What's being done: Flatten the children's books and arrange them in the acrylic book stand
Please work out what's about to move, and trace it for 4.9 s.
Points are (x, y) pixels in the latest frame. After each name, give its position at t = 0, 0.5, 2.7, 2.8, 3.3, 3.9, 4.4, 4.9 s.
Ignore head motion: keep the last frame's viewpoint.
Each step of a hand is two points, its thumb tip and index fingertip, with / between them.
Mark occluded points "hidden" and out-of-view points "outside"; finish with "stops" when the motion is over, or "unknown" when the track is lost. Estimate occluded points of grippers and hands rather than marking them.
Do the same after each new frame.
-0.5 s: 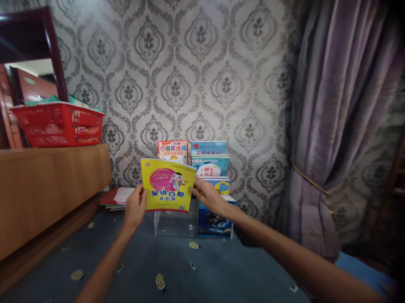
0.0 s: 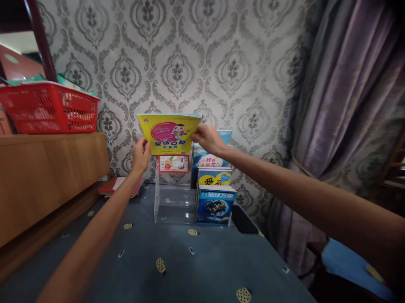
yellow math workbook: (170, 136) (174, 137) hidden (175, 149) stops

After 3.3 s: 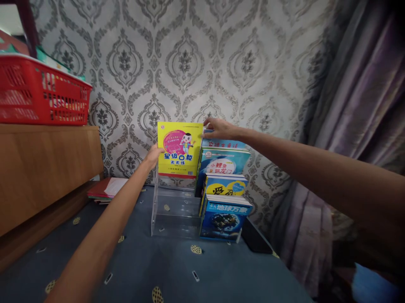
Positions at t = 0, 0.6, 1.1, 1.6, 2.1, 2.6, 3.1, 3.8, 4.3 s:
left hand: (166, 152)/(169, 144) (170, 151)/(169, 144) (170, 148)/(169, 144) (166, 140)/(171, 142) (167, 142)/(167, 145) (166, 142)/(167, 143) (161, 138)/(171, 140) (160, 137)/(165, 140) (162, 139)/(169, 144)
right hand: (202, 136)/(201, 127) (202, 134)/(198, 129) (202, 128)/(200, 132) (205, 129)/(199, 131) (207, 133)/(204, 131) (209, 136)/(208, 132) (207, 134)/(201, 128) (204, 127)/(203, 129) (204, 128)/(204, 129)

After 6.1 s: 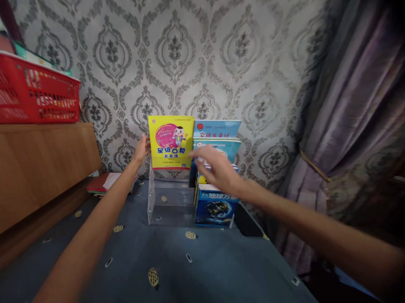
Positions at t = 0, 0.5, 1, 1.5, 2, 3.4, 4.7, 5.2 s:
reddish-brown picture puzzle book: (108, 182) (108, 182) (111, 183) (112, 184) (111, 189) (103, 231) (122, 265) (151, 278)
left hand: (143, 132)/(153, 139) (129, 187)/(132, 193) (128, 192)/(124, 182) (118, 197)/(124, 189) (107, 212)/(119, 200) (99, 260)/(115, 242) (125, 255)/(126, 238) (142, 270)/(149, 246)
right hand: (196, 162)/(186, 159) (164, 290)/(154, 286) (151, 283)/(143, 284) (151, 283)/(142, 284) (153, 283)/(142, 284) (153, 285)/(143, 285) (151, 286)/(142, 285) (149, 292)/(142, 286)

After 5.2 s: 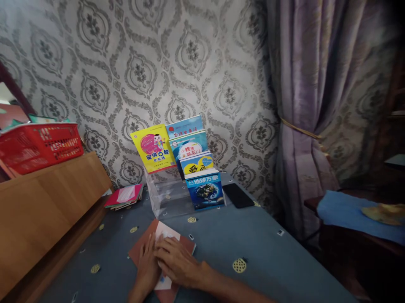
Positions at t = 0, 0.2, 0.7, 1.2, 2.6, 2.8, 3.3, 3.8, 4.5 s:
reddish-brown picture puzzle book: (162, 257) (171, 261) (209, 272) stops
left hand: (158, 256)/(161, 238) (166, 255)/(168, 238) (201, 266)/(208, 251) (209, 267)/(209, 251) (211, 232)/(216, 225) (212, 231)/(216, 224) (212, 231)/(216, 224) (219, 244)/(227, 236) (228, 277)/(240, 266)
right hand: (158, 263)/(153, 260) (159, 262)/(155, 257) (177, 250)/(176, 250) (178, 248)/(179, 246) (218, 226)/(212, 227) (219, 225)/(216, 228) (218, 226)/(216, 227) (221, 223)/(214, 220) (222, 225)/(214, 221)

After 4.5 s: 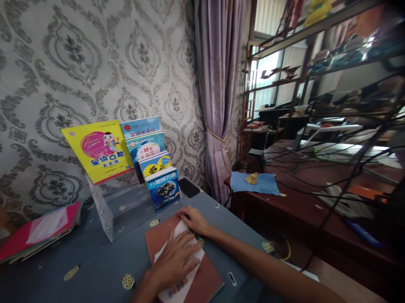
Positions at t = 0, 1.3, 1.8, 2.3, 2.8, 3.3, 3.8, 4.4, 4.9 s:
reddish-brown picture puzzle book: (180, 263) (180, 263) (179, 261) (177, 261) (177, 261) (178, 262) (189, 289) (177, 261) (177, 260)
left hand: (196, 258)/(202, 244) (195, 276)/(208, 262) (185, 262)/(187, 248) (173, 289)/(174, 268) (171, 295)/(173, 270) (173, 299)/(175, 271) outside (152, 272)/(150, 250) (148, 218)/(145, 219)
right hand: (183, 216)/(176, 215) (183, 237)/(178, 227) (190, 260)/(182, 243) outside/(178, 278) outside outside/(206, 290) outside (205, 240)/(196, 235) (171, 206)/(170, 206)

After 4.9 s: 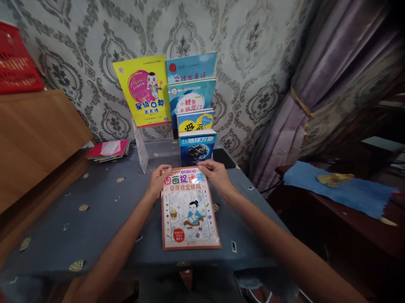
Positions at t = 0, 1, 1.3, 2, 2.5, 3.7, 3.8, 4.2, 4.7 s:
left hand: (173, 167)/(171, 167) (163, 181)/(168, 179) (163, 181)/(167, 178) (166, 182)/(169, 180) (205, 224)/(210, 216) (202, 245)/(219, 245) (202, 245)/(219, 245) (204, 242)/(217, 238) (195, 224)/(206, 220)
right hand: (198, 166)/(196, 166) (182, 183)/(178, 180) (167, 199)/(165, 187) (195, 183)/(190, 181) (195, 183)/(190, 181) (195, 183)/(190, 182) (195, 184)/(190, 182) (194, 187)/(189, 181) (200, 219)/(191, 206)

